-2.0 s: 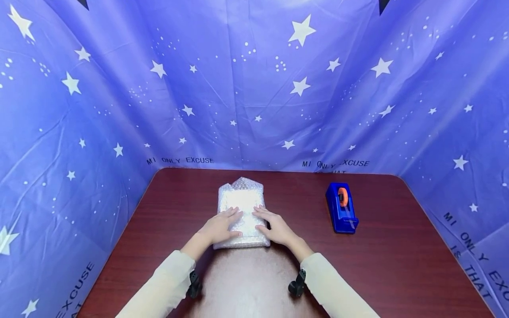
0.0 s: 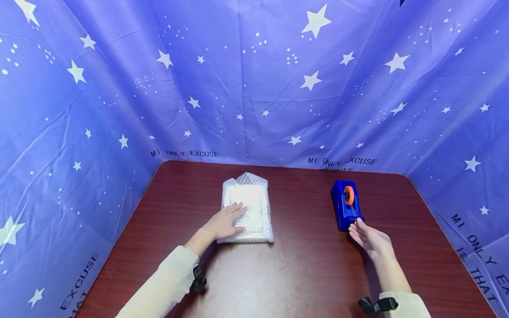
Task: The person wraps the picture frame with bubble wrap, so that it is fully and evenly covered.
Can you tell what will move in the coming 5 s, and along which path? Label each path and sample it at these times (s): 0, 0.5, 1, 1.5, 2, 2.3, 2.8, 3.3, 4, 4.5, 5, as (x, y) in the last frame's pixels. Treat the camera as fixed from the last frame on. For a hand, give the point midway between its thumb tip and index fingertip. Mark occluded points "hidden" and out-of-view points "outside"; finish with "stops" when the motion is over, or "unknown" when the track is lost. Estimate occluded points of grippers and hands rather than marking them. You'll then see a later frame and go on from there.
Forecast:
right hand: (361, 222) (361, 221) (361, 222) (361, 222) (360, 218) (359, 221) (365, 220) (371, 215) (370, 222) (367, 222) (371, 227)

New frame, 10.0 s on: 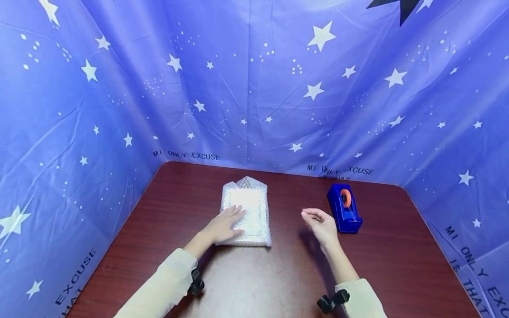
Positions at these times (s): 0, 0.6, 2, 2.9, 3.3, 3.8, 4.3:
strip of clear tape: (302, 212) (274, 204) (251, 206) hidden hidden hidden hidden
right hand: (306, 214) (279, 206) (255, 210) (261, 215) (259, 218) (261, 214) (263, 211)

